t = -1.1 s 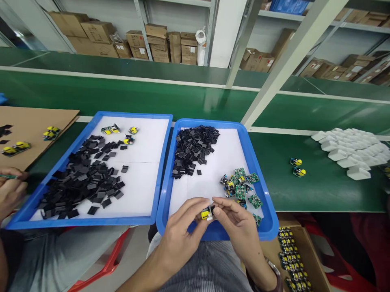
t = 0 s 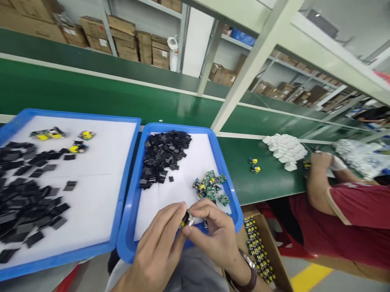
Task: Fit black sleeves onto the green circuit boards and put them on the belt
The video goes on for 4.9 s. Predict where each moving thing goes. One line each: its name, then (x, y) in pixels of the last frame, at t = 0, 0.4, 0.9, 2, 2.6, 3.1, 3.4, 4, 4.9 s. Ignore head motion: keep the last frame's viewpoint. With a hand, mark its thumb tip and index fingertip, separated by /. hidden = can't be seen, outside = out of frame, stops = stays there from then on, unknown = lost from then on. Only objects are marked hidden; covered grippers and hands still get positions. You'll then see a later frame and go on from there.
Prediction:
green circuit board with yellow parts: (188, 219) (255, 175) hidden (257, 166) stops
green circuit board with yellow parts: hidden hidden hidden hidden hidden (204, 209) (173, 205) (173, 215) (173, 218)
black sleeve: hidden hidden hidden (175, 209) (212, 208) (221, 200) (208, 211) (183, 215) (178, 216)
left hand: (183, 227)/(186, 207) (196, 222)/(200, 210) (204, 220)/(214, 214) (170, 208)/(176, 210) (206, 212)/(215, 210) (191, 214)/(207, 203) (164, 212)/(176, 200) (174, 226)/(175, 206) (175, 228)/(175, 206)
right hand: (190, 225)/(194, 213) (254, 174)/(257, 171) (232, 161)/(234, 150) (179, 216)/(170, 209) (218, 211)/(215, 209) (226, 204)/(224, 199) (213, 209)/(209, 210) (190, 215)/(184, 216) (185, 222)/(178, 221)

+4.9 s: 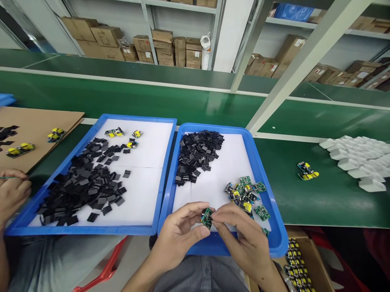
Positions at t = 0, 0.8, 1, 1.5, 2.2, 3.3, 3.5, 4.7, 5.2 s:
green circuit board with yellow parts: (207, 217) (209, 221) (209, 222) (209, 221) (210, 226) (300, 188) (294, 173) (301, 170) (301, 170)
green circuit board with yellow parts: hidden hidden hidden hidden hidden (236, 212) (237, 210) (201, 224) (205, 222)
black sleeve: hidden hidden hidden hidden hidden hidden hidden (198, 181) (204, 218)
left hand: (209, 227)/(208, 205) (214, 232)/(213, 211) (213, 234)/(212, 213) (212, 231)/(212, 211) (209, 229)/(214, 217) (229, 227)/(233, 216) (231, 220)/(239, 211) (195, 220)/(200, 206) (202, 221)/(207, 199)
right hand: (219, 224)/(213, 222) (220, 224)/(215, 224) (219, 228)/(214, 228) (218, 224)/(216, 229) (219, 236)/(214, 219) (306, 181)/(303, 183) (295, 167)/(301, 161) (202, 182)/(201, 187) (214, 218)/(206, 210)

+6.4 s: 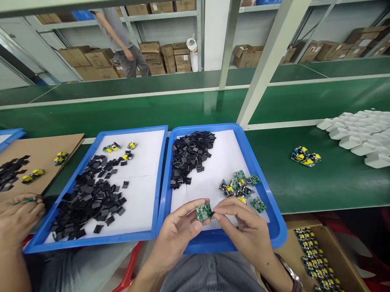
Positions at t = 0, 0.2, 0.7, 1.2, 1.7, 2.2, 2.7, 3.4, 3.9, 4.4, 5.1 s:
green circuit board with yellow parts: (204, 212) (202, 217) (198, 224) (198, 223) (199, 222) (199, 223) (197, 223) (202, 232) (201, 232) (194, 229) (194, 236)
black sleeve: (213, 213) (210, 217) (205, 224) (204, 223) (204, 222) (204, 222) (203, 222) (210, 229) (210, 227) (203, 227) (202, 237)
left hand: (201, 220)/(204, 202) (196, 216)/(203, 203) (196, 224)/(202, 209) (202, 232)/(201, 214) (202, 231)/(202, 213) (204, 232)/(205, 215) (202, 230)/(203, 213) (207, 236)/(209, 223) (207, 235)/(208, 221) (202, 234)/(200, 215) (204, 249)/(202, 224)
right hand: (218, 215)/(214, 214) (217, 216)/(213, 215) (211, 227)/(205, 226) (210, 227)/(202, 227) (209, 224)/(205, 228) (211, 222)/(208, 227) (207, 221)/(204, 225) (209, 225)/(209, 226) (212, 225)/(211, 224) (205, 225)/(203, 220) (204, 242)/(203, 227)

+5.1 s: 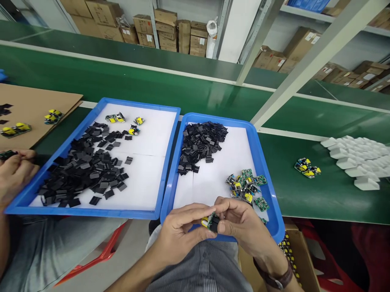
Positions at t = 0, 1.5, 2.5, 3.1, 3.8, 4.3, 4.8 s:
green circuit board with yellow parts: (208, 221) (212, 225) (209, 226) (207, 232) (209, 223) (235, 210) (306, 172)
black sleeve: (214, 223) (220, 223) (217, 229) (214, 235) (213, 221) (228, 205) hidden
left hand: (215, 235)/(217, 211) (213, 231)/(219, 213) (214, 240)/(222, 217) (213, 248)/(220, 218) (215, 237)/(220, 213) (221, 220)/(223, 200) (230, 217)/(236, 207)
right hand: (217, 228)/(215, 215) (220, 222)/(220, 218) (221, 237)/(220, 213) (215, 241)/(215, 228) (214, 229)/(215, 215) (240, 215)/(244, 209) (309, 169)/(309, 170)

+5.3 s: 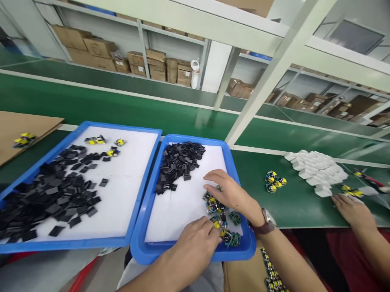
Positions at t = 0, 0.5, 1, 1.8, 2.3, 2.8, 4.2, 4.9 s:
green circuit board with yellow parts: (218, 225) (211, 227) (213, 221) (187, 222) (185, 226) (185, 227) (187, 231) (186, 232)
black sleeve: hidden (186, 178) (187, 190) (193, 225) (189, 227) (189, 228) (191, 231) (190, 232)
left hand: (217, 237)/(216, 243) (199, 243)/(203, 229) (209, 231)/(219, 228) (186, 235)/(189, 214) (185, 239)/(188, 219) (185, 240)/(189, 219) (188, 241)/(193, 222) (185, 241)/(193, 223)
right hand: (206, 186)/(201, 180) (187, 177)/(184, 182) (214, 192)/(206, 191) (198, 227)/(193, 226) (194, 229)/(190, 227) (194, 230)/(191, 229) (193, 231)/(191, 233) (192, 231)/(188, 234)

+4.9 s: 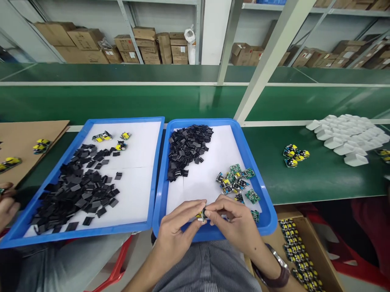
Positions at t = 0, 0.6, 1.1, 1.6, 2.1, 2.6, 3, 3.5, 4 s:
green circuit board with yellow parts: (202, 214) (200, 212) (200, 216) (201, 216) (201, 215) (199, 210) (199, 210) (199, 211) (208, 227)
black sleeve: (205, 213) (204, 211) (205, 214) (206, 216) (206, 213) (203, 210) (203, 209) (203, 210) (216, 221)
left hand: (202, 221)/(207, 206) (203, 219)/(203, 203) (204, 223)/(205, 207) (203, 224)/(206, 209) (203, 221)/(208, 207) (201, 217)/(202, 203) (200, 218)/(203, 203) (200, 219)/(206, 204) (210, 232)/(213, 217)
right hand: (207, 213)/(204, 216) (210, 214)/(204, 212) (213, 218)/(205, 217) (211, 215)/(206, 218) (211, 213)/(205, 216) (207, 210)/(203, 211) (207, 210)/(204, 213) (205, 209)/(203, 209) (215, 223)/(216, 221)

